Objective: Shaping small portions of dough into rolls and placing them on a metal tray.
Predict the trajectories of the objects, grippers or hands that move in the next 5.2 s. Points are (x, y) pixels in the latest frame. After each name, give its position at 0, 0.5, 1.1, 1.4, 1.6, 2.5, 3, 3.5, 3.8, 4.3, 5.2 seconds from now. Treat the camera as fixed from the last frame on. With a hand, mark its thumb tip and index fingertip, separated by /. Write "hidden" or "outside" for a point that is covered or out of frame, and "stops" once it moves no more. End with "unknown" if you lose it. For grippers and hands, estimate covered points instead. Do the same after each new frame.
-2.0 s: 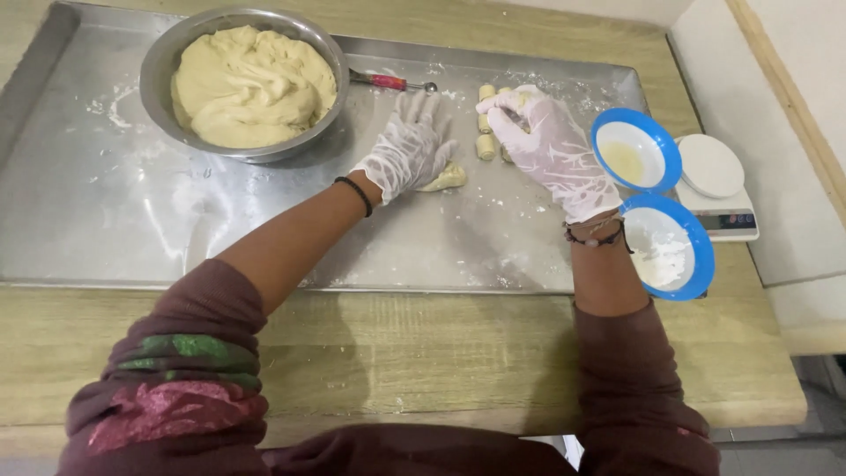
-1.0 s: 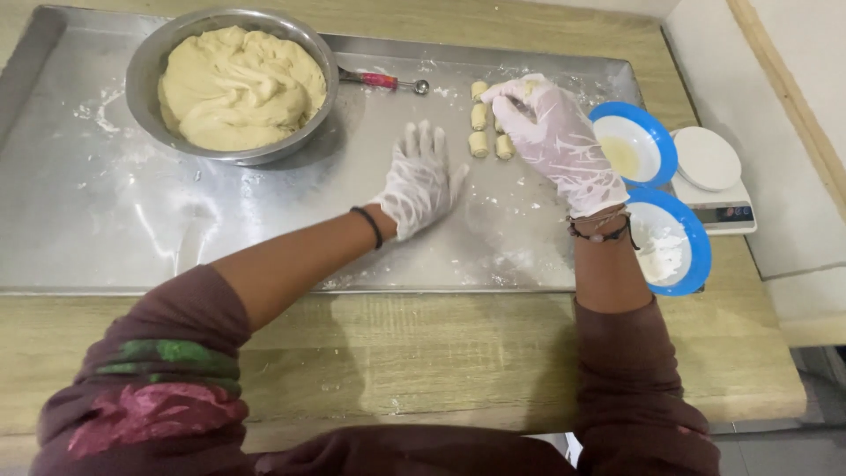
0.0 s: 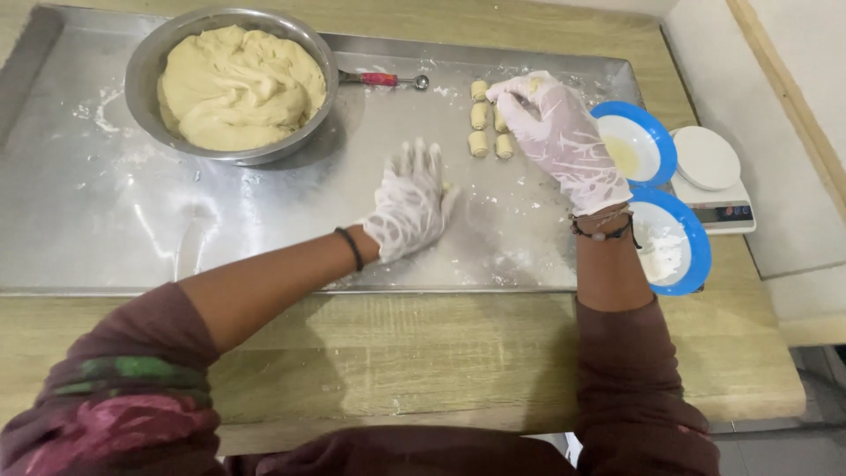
dough log: (420, 189) (425, 196) (410, 203) (421, 150) (405, 156) (409, 155) (408, 169) (406, 183) (403, 201) (406, 185) (411, 165)
left hand: (451, 192)/(429, 147) (457, 159)/(445, 108) (446, 243)/(424, 193) (449, 108)/(434, 72) (454, 144)/(436, 110) (444, 179)/(428, 132) (411, 173)/(414, 134) (396, 209)/(394, 165) (386, 238)/(379, 189) (408, 132)/(397, 93) (406, 131)/(397, 89)
right hand: (505, 102)/(493, 95) (498, 104)/(488, 98) (498, 101)/(489, 96) (492, 105)/(483, 102) (493, 105)/(484, 101) (487, 113)/(482, 110) (422, 193)/(427, 155) (429, 210)/(420, 161) (426, 225)/(425, 178) (403, 122)/(414, 89) (410, 124)/(414, 89)

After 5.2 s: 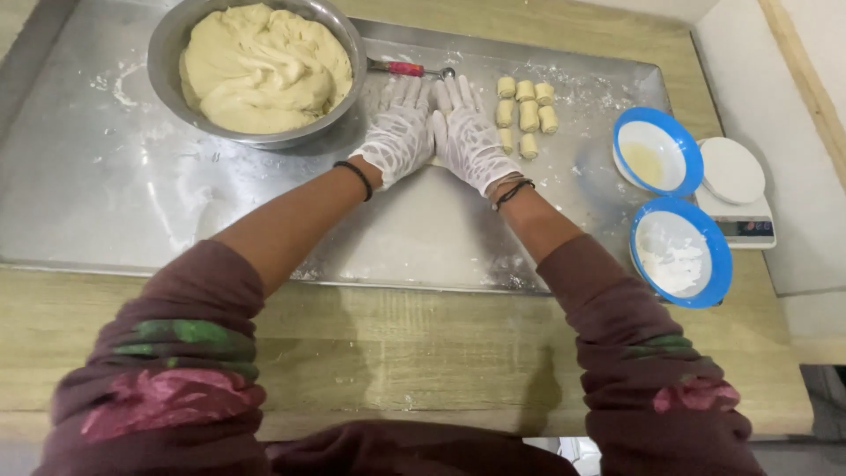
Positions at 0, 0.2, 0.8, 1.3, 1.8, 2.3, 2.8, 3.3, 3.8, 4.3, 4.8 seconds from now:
dough log: (434, 160) (428, 181) (426, 194) (425, 207) (430, 154) (422, 199) (418, 196) (415, 193) (416, 204) (417, 216) (422, 198)
left hand: (432, 125)/(425, 81) (417, 198)/(418, 159) (427, 132)/(408, 90) (408, 250)/(409, 198) (426, 117)/(411, 81) (382, 228)/(383, 203) (408, 162)/(405, 123) (400, 223)/(402, 172) (414, 130)/(401, 94) (397, 245)/(404, 204) (408, 206)/(406, 166)
right hand: (436, 119)/(442, 82) (439, 191)/(435, 150) (439, 133)/(451, 106) (449, 241)/(436, 194) (440, 136)/(441, 109) (471, 217)/(456, 171) (417, 168)/(424, 140) (432, 220)/(426, 176) (429, 143)/(441, 114) (445, 263)/(441, 205) (419, 207)/(427, 170)

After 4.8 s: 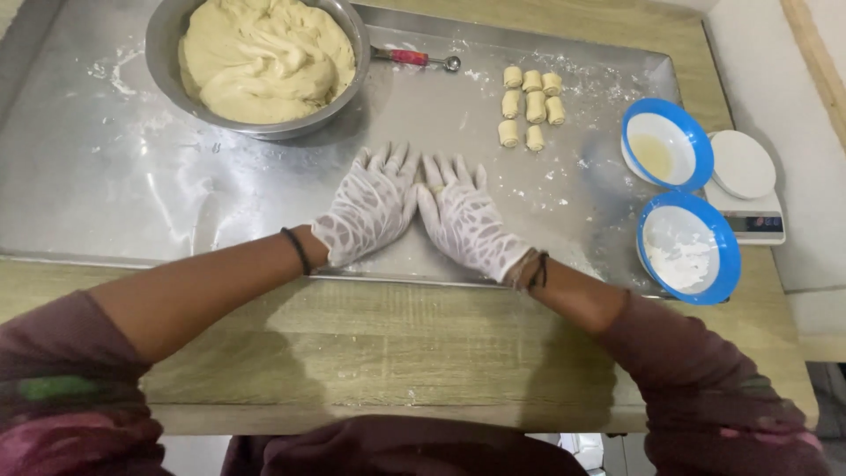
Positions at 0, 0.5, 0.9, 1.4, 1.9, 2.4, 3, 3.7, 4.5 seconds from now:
dough log: (426, 189) (427, 186) (429, 184) (429, 159) (417, 183) (420, 182) (420, 183) (417, 182) (427, 185)
left hand: (412, 197)/(410, 156) (427, 144)/(422, 111) (418, 218)/(408, 167) (418, 135)/(410, 98) (357, 180)/(370, 144) (383, 200)/(384, 171) (377, 180)/(373, 173) (379, 181)/(372, 170) (394, 184)/(373, 194)
right hand: (423, 198)/(431, 160) (433, 146)/(437, 112) (447, 213)/(450, 163) (445, 149)/(441, 117) (485, 186)/(479, 138) (478, 179)/(467, 147) stops

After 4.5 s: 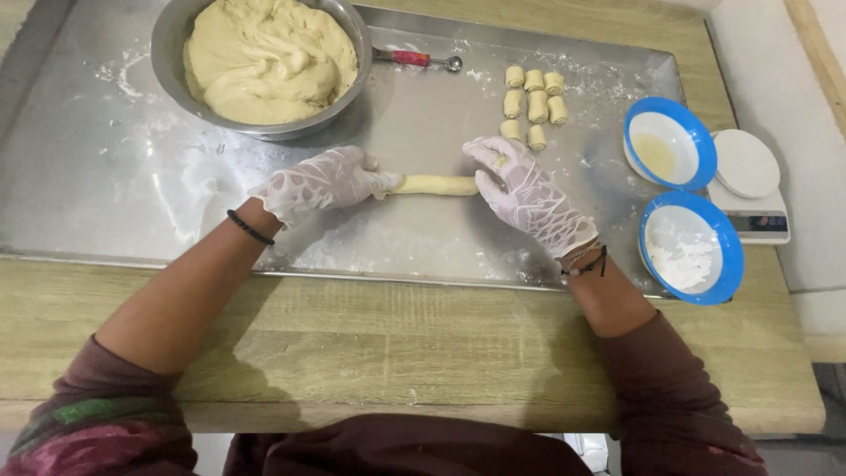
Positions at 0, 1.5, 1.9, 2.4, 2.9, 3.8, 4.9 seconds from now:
dough log: (428, 185) (431, 185) (432, 184) (435, 183) (435, 183) (445, 184) (453, 184)
left hand: (395, 184)/(375, 194) (392, 178)/(382, 192) (382, 179)/(374, 181) (352, 155)/(361, 158) (356, 176)/(362, 161) (425, 184)/(405, 182) (424, 190)/(409, 184)

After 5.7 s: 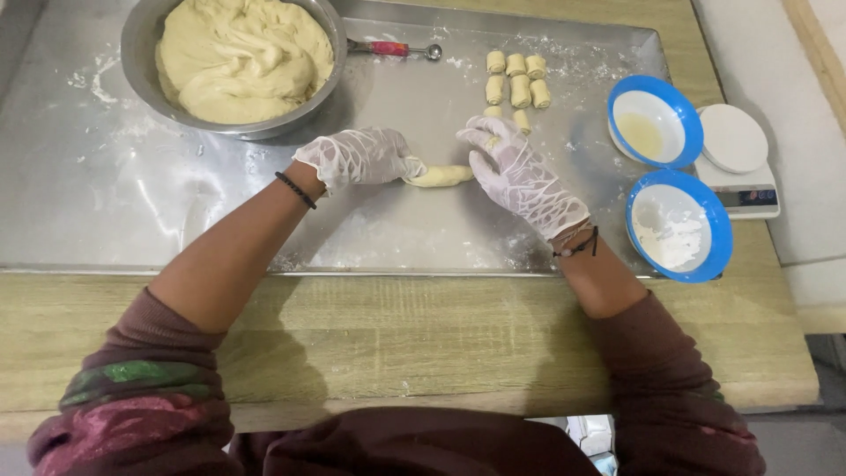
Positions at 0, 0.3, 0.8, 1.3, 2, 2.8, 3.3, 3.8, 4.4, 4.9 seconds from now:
dough log: (436, 176) (437, 174) (434, 174) (434, 174) (448, 174) (452, 168) (453, 171) (452, 174) (460, 164) (468, 159)
left hand: (419, 169)/(402, 176) (424, 145)/(387, 175) (411, 151)/(386, 130) (388, 130)/(370, 113) (429, 178)/(427, 164) (426, 167)/(426, 163) (459, 150)/(432, 169) (457, 161)/(440, 149) (460, 167)/(448, 164) (453, 148)/(436, 155)
right hand: (475, 158)/(462, 138) (475, 157)/(461, 137) (475, 158)/(462, 139) (479, 152)/(465, 134) (482, 151)/(470, 133) (482, 152)/(471, 134) (483, 151)/(471, 135) (484, 153)/(470, 137) (449, 179)/(446, 153) (457, 167)/(467, 152)

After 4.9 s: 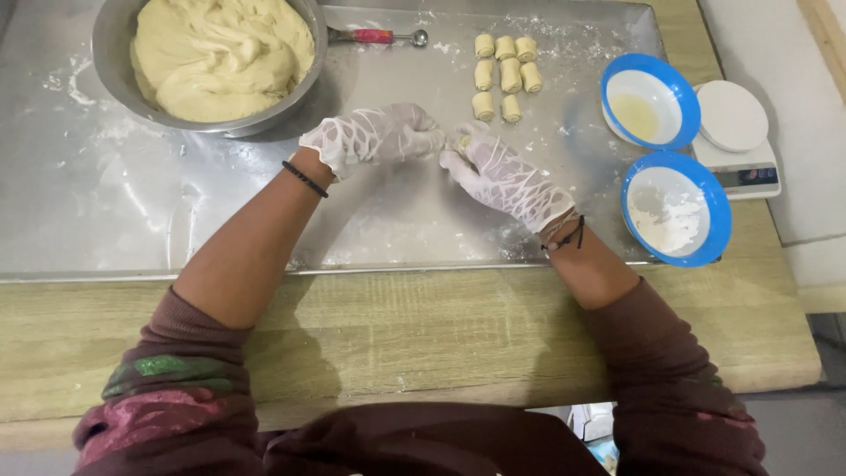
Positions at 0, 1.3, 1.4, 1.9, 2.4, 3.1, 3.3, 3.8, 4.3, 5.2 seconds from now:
dough log: (456, 148) (501, 156) (496, 155) (473, 150) hidden hidden hidden hidden hidden hidden
small dough piece: (436, 138) hidden hidden hidden hidden hidden hidden hidden (390, 102) (393, 92)
left hand: (441, 138)/(424, 146) (420, 115)/(405, 117) (420, 122)/(407, 123) (441, 146)/(440, 124) (432, 132)/(432, 128) (421, 128)/(422, 129) (419, 131)/(419, 129) (406, 117)/(401, 125) (398, 116)/(406, 108) (405, 86)/(402, 101)
right hand: (445, 158)/(456, 141) (491, 112)/(497, 143) (476, 106)/(500, 142) (508, 97)/(465, 120) (532, 138)/(524, 158) (640, 210)/(643, 201) (648, 212)/(668, 201) (499, 134)/(499, 132) (433, 128)/(432, 122) (437, 145)/(451, 140)

